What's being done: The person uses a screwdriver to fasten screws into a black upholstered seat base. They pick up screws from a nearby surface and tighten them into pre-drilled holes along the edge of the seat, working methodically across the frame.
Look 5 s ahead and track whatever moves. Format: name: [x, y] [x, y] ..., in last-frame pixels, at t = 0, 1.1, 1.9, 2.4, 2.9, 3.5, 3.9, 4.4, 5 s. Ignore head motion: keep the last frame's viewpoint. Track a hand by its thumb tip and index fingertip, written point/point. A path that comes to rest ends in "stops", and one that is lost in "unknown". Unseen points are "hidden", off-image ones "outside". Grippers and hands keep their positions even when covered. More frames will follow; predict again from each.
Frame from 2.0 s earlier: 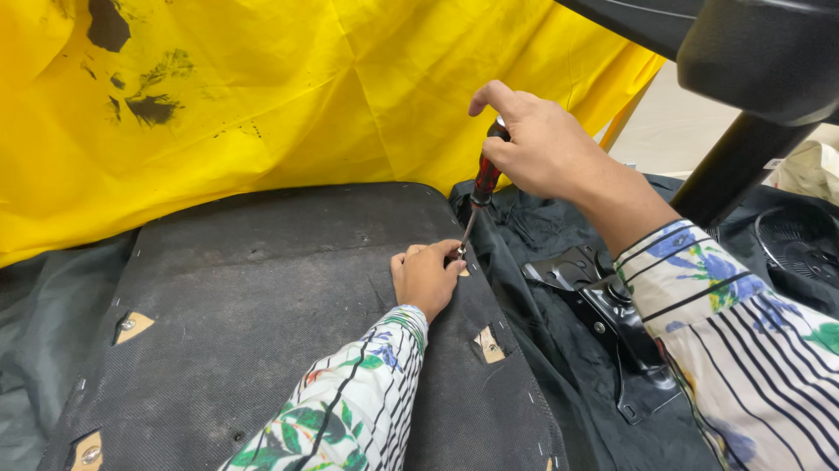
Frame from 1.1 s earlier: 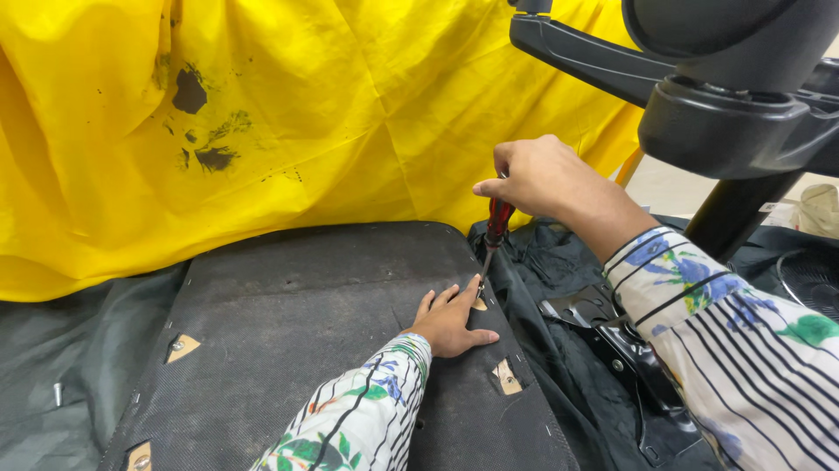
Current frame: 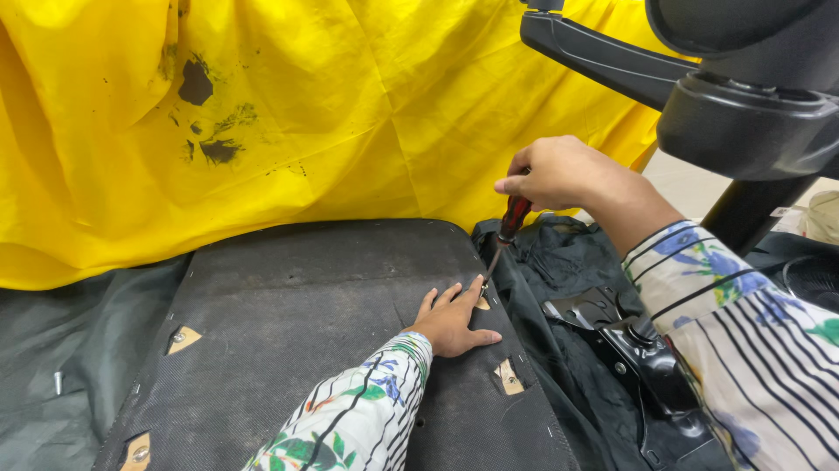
right hand: [503, 189]/[518, 180] [509, 208]/[514, 187] [490, 216]/[519, 180] [504, 210]/[540, 210] [501, 202]/[552, 205] [508, 214]/[529, 200] [512, 218]/[503, 188] [521, 221]/[517, 179] [499, 222]/[502, 177]

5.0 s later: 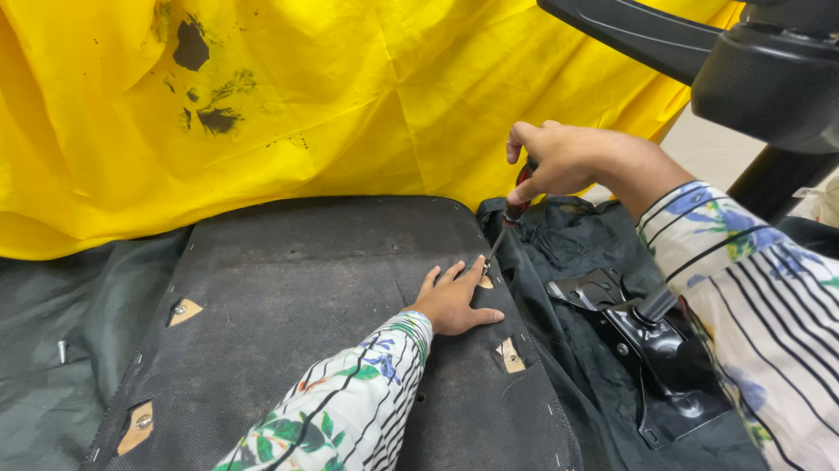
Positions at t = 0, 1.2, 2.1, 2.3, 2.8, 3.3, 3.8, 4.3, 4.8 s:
left hand: [501, 316]/[478, 261] [492, 273]/[486, 269] [490, 274]/[488, 270] [488, 273]/[489, 271] [486, 277]/[488, 272] [492, 287]/[482, 263] stops
right hand: [511, 201]/[515, 155] [505, 205]/[514, 153] [497, 194]/[521, 165] [498, 201]/[529, 161] [506, 203]/[544, 193] [505, 185]/[538, 174] [499, 192]/[523, 175] [512, 202]/[508, 177] [509, 204]/[500, 182]

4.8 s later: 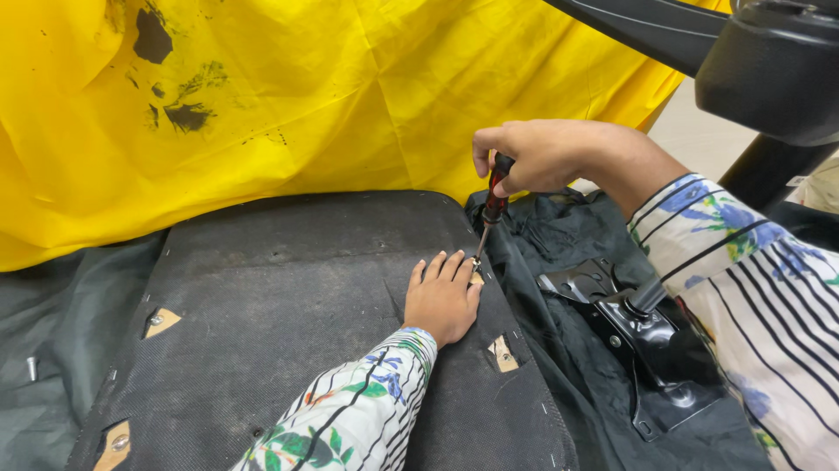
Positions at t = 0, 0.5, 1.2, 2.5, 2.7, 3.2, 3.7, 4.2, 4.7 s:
right hand: [498, 197]/[489, 175] [508, 201]/[510, 158] [502, 196]/[493, 171] [509, 199]/[502, 171] [483, 181]/[508, 158] [501, 179]/[541, 154] [504, 187]/[524, 167] [516, 195]/[514, 171] [504, 193]/[512, 159]

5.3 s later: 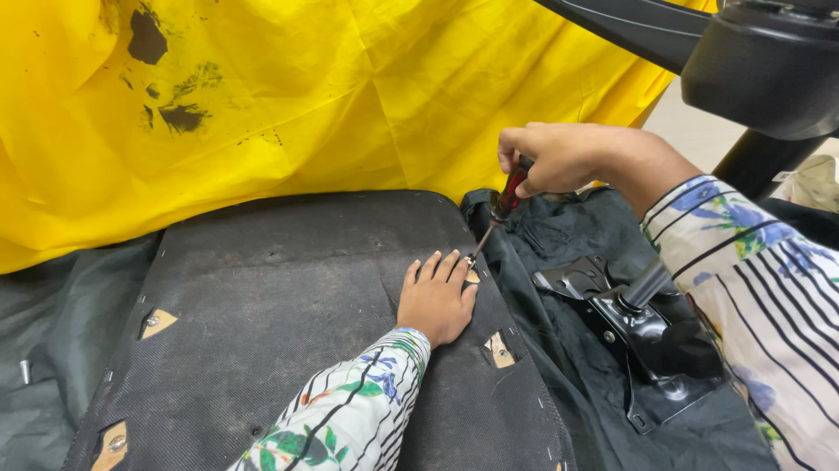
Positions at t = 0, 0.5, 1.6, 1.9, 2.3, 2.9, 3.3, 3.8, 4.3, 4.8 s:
right hand: [520, 195]/[511, 169] [517, 204]/[503, 160] [502, 197]/[504, 160] [508, 187]/[550, 188] [507, 209]/[511, 171] [507, 190]/[521, 165] [507, 206]/[497, 157] [497, 194]/[545, 179] [492, 193]/[549, 187] [496, 177]/[529, 174]

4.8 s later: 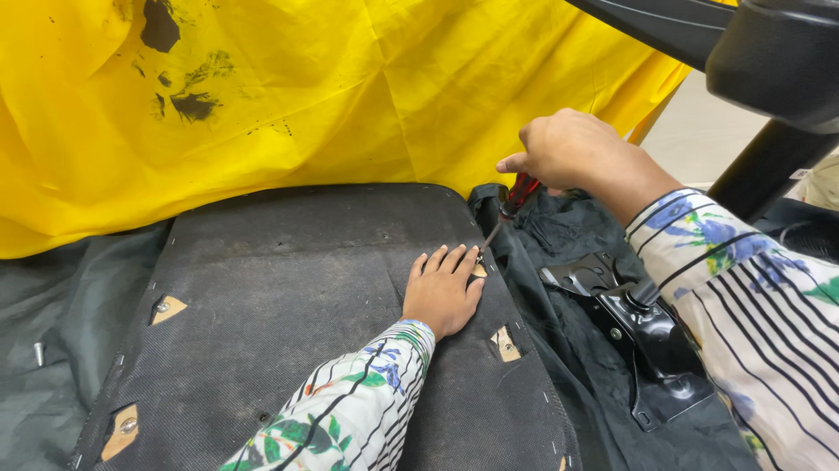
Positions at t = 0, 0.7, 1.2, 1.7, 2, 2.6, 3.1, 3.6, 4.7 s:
left hand: [480, 282]/[473, 249] [482, 282]/[475, 248] [483, 282]/[476, 248] [482, 283]/[476, 251] [483, 284]/[476, 251] [488, 260]/[484, 257] stops
right hand: [507, 169]/[541, 167] [505, 202]/[528, 170] [503, 178]/[551, 177] [532, 209]/[531, 168] [528, 204]/[530, 166] [498, 193]/[504, 162] [517, 200]/[521, 148] [511, 196]/[505, 150] [543, 174]/[520, 153]

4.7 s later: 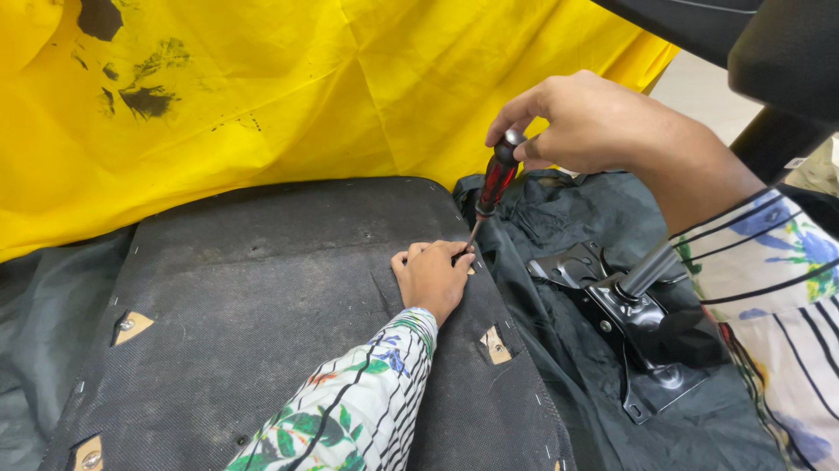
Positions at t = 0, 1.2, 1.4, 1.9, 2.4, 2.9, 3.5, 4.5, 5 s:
red and black screwdriver: [492, 192] [509, 190] [506, 189] [498, 189] stops
right hand: [524, 162]/[500, 141] [537, 159]/[526, 144] [518, 148]/[551, 154] [503, 149]/[541, 152] [493, 158]/[504, 135] [500, 139]/[519, 126] [488, 142]/[509, 126] [502, 152]/[504, 107] [505, 152]/[486, 109]

